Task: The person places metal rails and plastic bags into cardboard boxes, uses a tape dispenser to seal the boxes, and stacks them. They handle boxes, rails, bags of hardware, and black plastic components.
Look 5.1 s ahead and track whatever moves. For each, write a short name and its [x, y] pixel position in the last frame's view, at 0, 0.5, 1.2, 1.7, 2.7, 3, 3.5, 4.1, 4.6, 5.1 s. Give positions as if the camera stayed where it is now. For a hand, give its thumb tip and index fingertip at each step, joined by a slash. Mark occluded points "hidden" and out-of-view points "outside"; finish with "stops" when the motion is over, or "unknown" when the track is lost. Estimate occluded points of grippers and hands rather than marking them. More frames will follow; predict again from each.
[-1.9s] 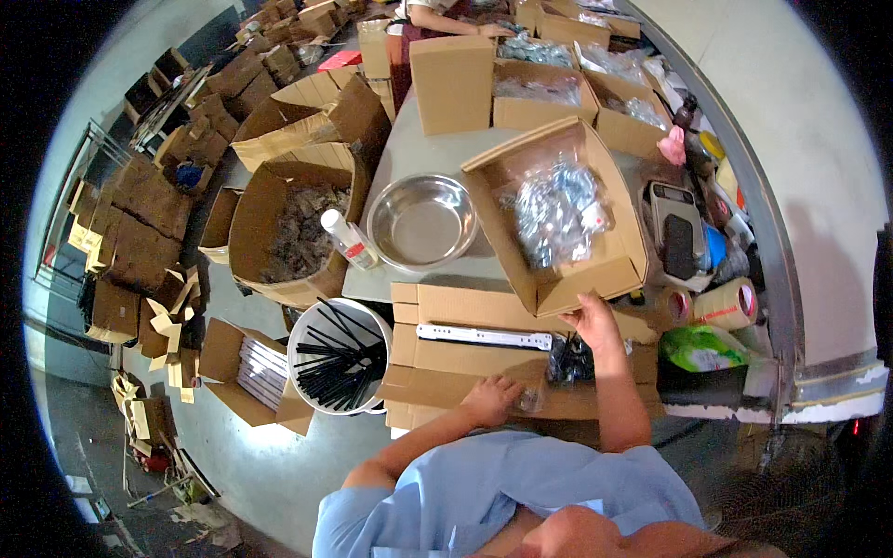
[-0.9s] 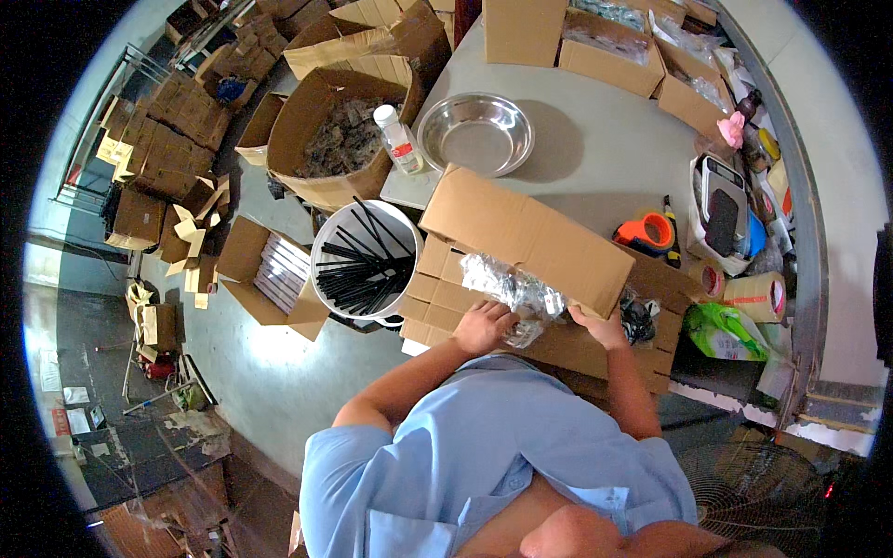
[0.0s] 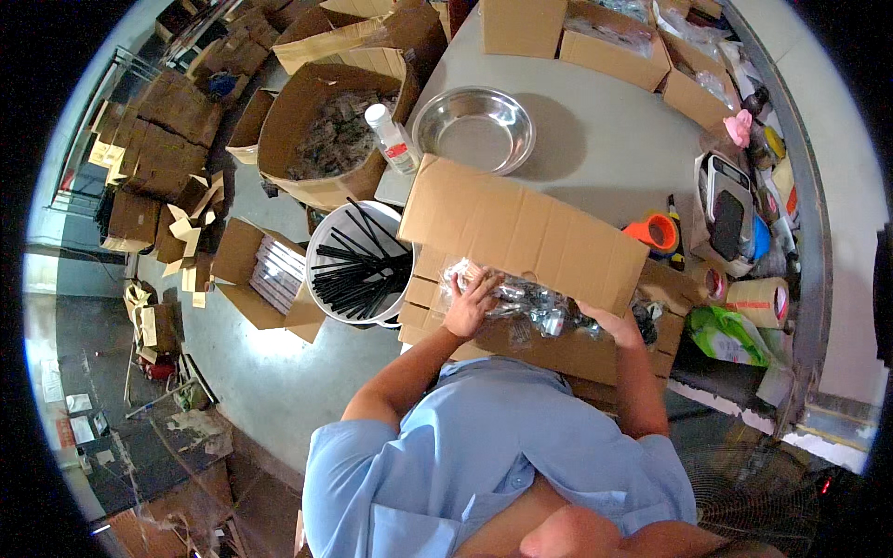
shallow cardboard tray: [523, 237] [621, 133] [608, 147] stops
long cardboard carton: [537, 339] [537, 339] [537, 339] [555, 310] [561, 292] [556, 295] [559, 295] [560, 296] [563, 295] [555, 290]
orange and blue tape dispenser: [653, 234] [653, 234] [653, 234] [653, 234] [653, 234] [655, 231] [690, 255] [652, 326] [623, 370] [586, 416]
left hand: [490, 308]/[492, 294] [498, 297]/[489, 278] [498, 317]/[516, 272] [480, 317]/[513, 259] [570, 332]/[594, 301] [597, 341]/[621, 317] [604, 343]/[626, 319] [607, 342]/[626, 319] [616, 345]/[636, 320] [609, 331]/[635, 307]
right hand: [578, 310]/[590, 279] [630, 186]/[629, 185] [597, 239]/[610, 215] [572, 327]/[606, 269] [600, 294]/[614, 273] [654, 264]/[649, 253] [678, 294]/[694, 258] [651, 318]/[651, 304] [626, 355]/[629, 345] [587, 405]/[589, 394]

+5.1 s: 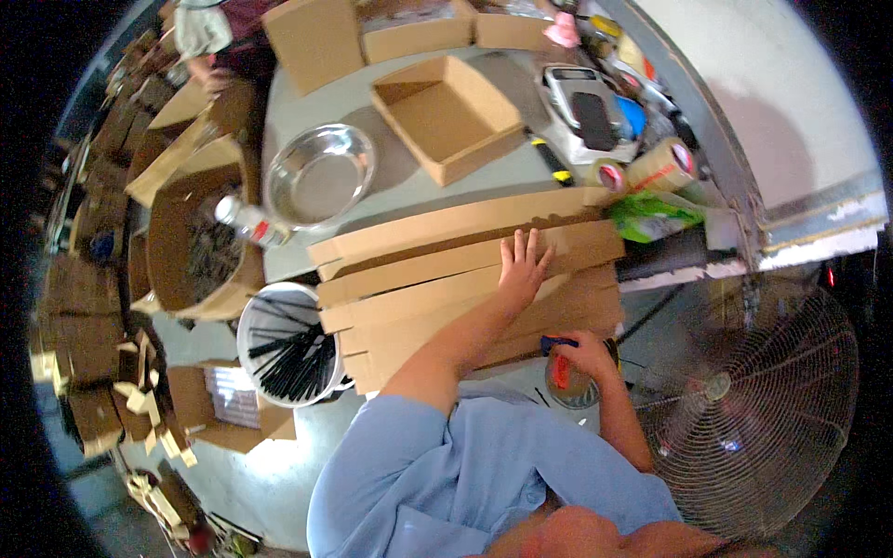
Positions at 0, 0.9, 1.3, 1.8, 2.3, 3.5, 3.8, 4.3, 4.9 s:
long cardboard carton: [472, 269] [447, 281] [462, 271] [456, 269] [436, 283] [449, 280] [440, 281] [440, 292] [457, 282]
orange and blue tape dispenser: [562, 363] [435, 359] [451, 341] [506, 253] [511, 285] [504, 274] [460, 267] [369, 305] [411, 288]
left hand: [541, 277]/[551, 243] [405, 323]/[408, 287] [435, 300]/[426, 265] [428, 304]/[418, 272] [377, 287]/[352, 304] [373, 294]/[368, 298] [373, 292]/[369, 297] [336, 304]/[350, 297] [360, 304]/[356, 313]
right hand: [558, 353]/[555, 341] [429, 341]/[432, 323] [449, 331]/[446, 320] [477, 295]/[478, 271] [354, 288]/[340, 283] [483, 297]/[494, 276] [467, 304]/[462, 277] [397, 309]/[369, 293] [432, 291]/[406, 282]

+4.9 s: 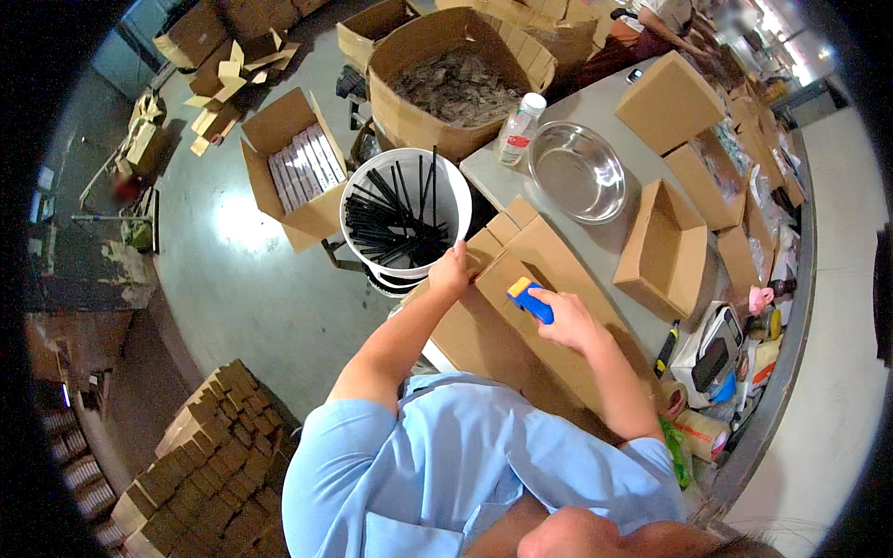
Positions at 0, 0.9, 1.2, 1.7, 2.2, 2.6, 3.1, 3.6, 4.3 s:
long cardboard carton: [544, 332] [555, 354] [532, 367] [550, 370] [546, 377] [540, 376] [533, 371] [549, 382] [515, 356]
orange and blue tape dispenser: [532, 301] [601, 376] [541, 369] [541, 369] [541, 369] [537, 368] [597, 408] [598, 405] [605, 436]
left hand: [478, 259]/[466, 258] [526, 358]/[567, 328] [476, 315]/[475, 298] [587, 400]/[605, 390] [592, 399]/[594, 384] [593, 393]/[587, 385] [589, 389]/[580, 386] [588, 411]/[595, 404] [516, 373]/[539, 348]
right hand: [544, 322]/[536, 295] [619, 396]/[637, 370] [577, 422]/[597, 424] [571, 396]/[593, 405] [591, 410]/[590, 416] [565, 386]/[580, 369] [625, 423]/[621, 418] [614, 406]/[619, 414] [594, 415]/[616, 414]

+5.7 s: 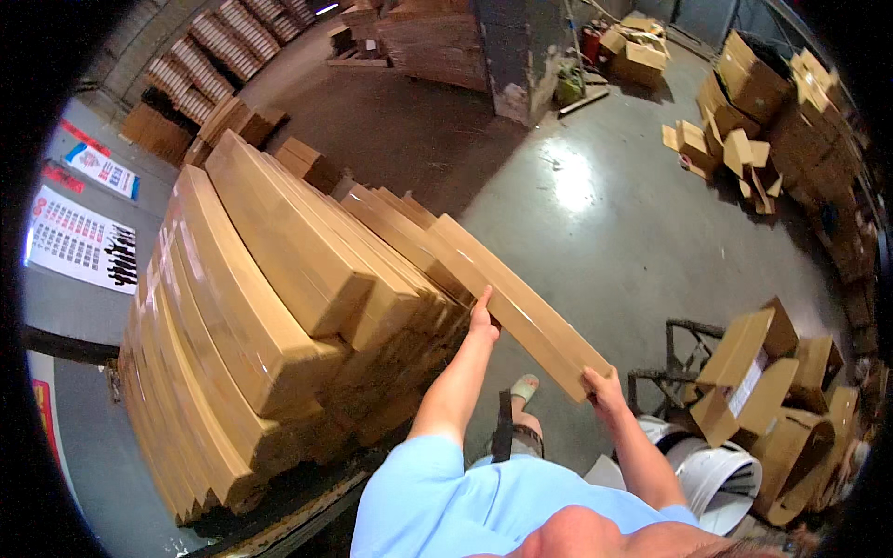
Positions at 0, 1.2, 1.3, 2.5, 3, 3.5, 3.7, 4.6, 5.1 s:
white metal slide rail: hidden hidden hidden hidden hidden [731, 369] [747, 382] outside outside
bundle of black rods: hidden hidden hidden hidden [679, 496] [708, 518] [689, 553] outside outside
left hand: [487, 287]/[498, 289] [660, 373]/[657, 371] [668, 385]/[665, 382] [711, 375]/[703, 353] [710, 387]/[703, 373] [721, 373]/[714, 371] [731, 384]/[725, 376] outside [681, 550]/[706, 545]
right hand: [586, 372]/[593, 364] [621, 506]/[621, 507] [611, 509]/[610, 510] [708, 488]/[703, 496] [704, 487]/[704, 488] [719, 532]/[717, 532] outside outside outside

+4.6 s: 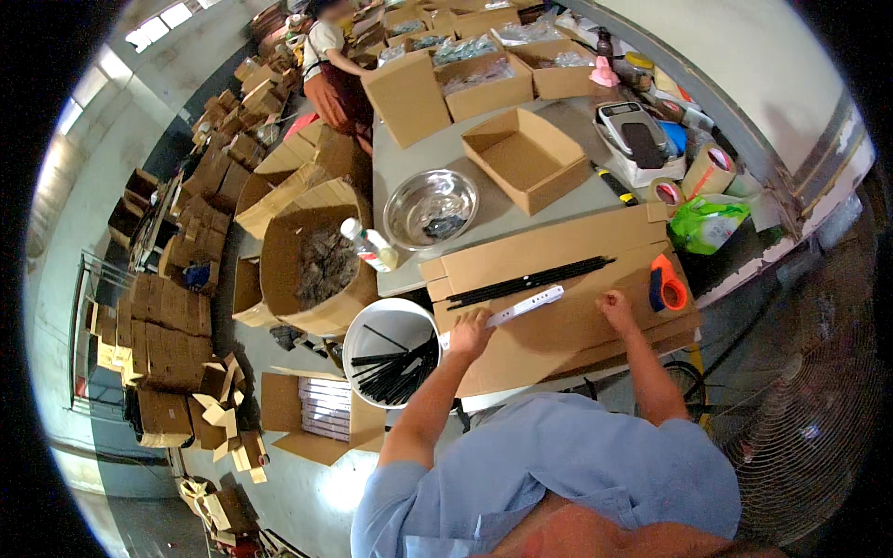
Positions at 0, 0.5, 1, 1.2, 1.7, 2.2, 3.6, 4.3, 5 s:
orange and blue tape dispenser: [666, 285] [666, 285] [666, 285] [666, 285] [666, 285] [666, 285] [666, 285] [669, 275] [589, 196]
white metal slide rail: [505, 314] [506, 287] [507, 287] [505, 292] [507, 288] stops
clear bag of black plastic parts: [444, 226] [444, 226] [444, 226] [444, 226] [433, 213] [531, 235] [588, 268] stops
small clear bag of fittings: hidden hidden [442, 208] [442, 208] [439, 199] [549, 238] [558, 325] [559, 311] [554, 300]
left hand: [493, 326]/[487, 313] [475, 312]/[447, 290] [488, 310]/[466, 289] [489, 313]/[476, 292] [492, 308]/[480, 290] [485, 306]/[473, 290] [527, 364]/[544, 338] [528, 356]/[550, 319] [520, 316]/[545, 301]
right hand: [596, 299]/[602, 294] [580, 287]/[591, 257] [531, 252]/[526, 239] [454, 242]/[449, 231] [446, 219]/[449, 210] [548, 231]/[553, 231] [581, 318]/[575, 308] [641, 284]/[650, 269] [598, 214]/[593, 215]

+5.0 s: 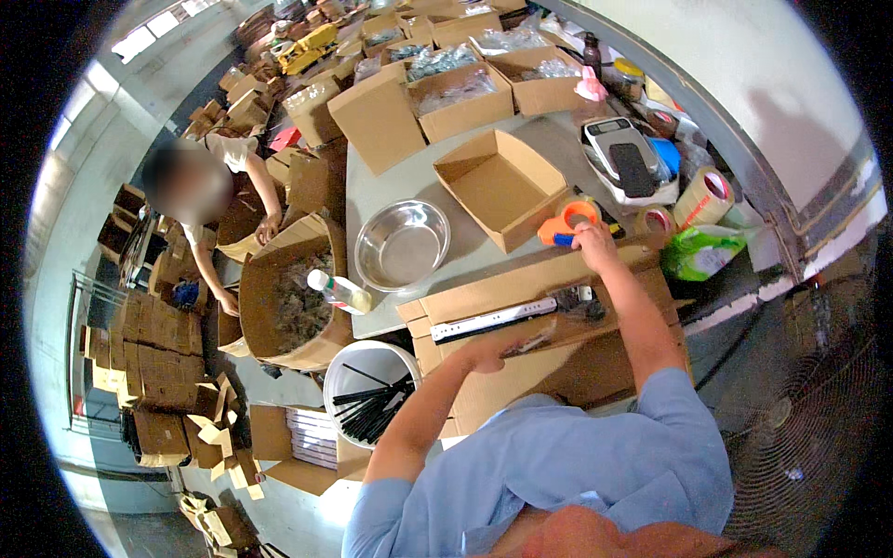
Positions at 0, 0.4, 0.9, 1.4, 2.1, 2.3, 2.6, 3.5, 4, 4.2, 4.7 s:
shallow cardboard tray: [502, 187] [502, 187] [491, 177] stops
small clear bag of fittings: [532, 342] [526, 350] [539, 351] [538, 346] [536, 360] [546, 349] [560, 348] [530, 346] stops
long cardboard carton: [537, 321] [535, 325] [534, 329] [532, 327] [531, 327] [531, 318] [539, 319] [535, 314] [529, 312] [530, 311] [533, 301]
left hand: [495, 360]/[522, 343] [493, 373]/[519, 354] [525, 388]/[531, 357] [522, 380]/[530, 352] [526, 388]/[533, 360] [522, 383]/[539, 355] [519, 371]/[548, 344] [437, 329]/[436, 333] [491, 379]/[476, 359] [480, 373]/[475, 373] [477, 358]/[477, 361]
right hand: [580, 245]/[574, 246] [587, 257]/[580, 250] [507, 240]/[500, 211] [561, 239]/[559, 215] [457, 294]/[452, 273] [553, 318]/[556, 297] [591, 374]/[604, 343] [597, 353]/[594, 333] [598, 332]/[600, 323] [602, 328]/[607, 319] [601, 323]/[606, 313]

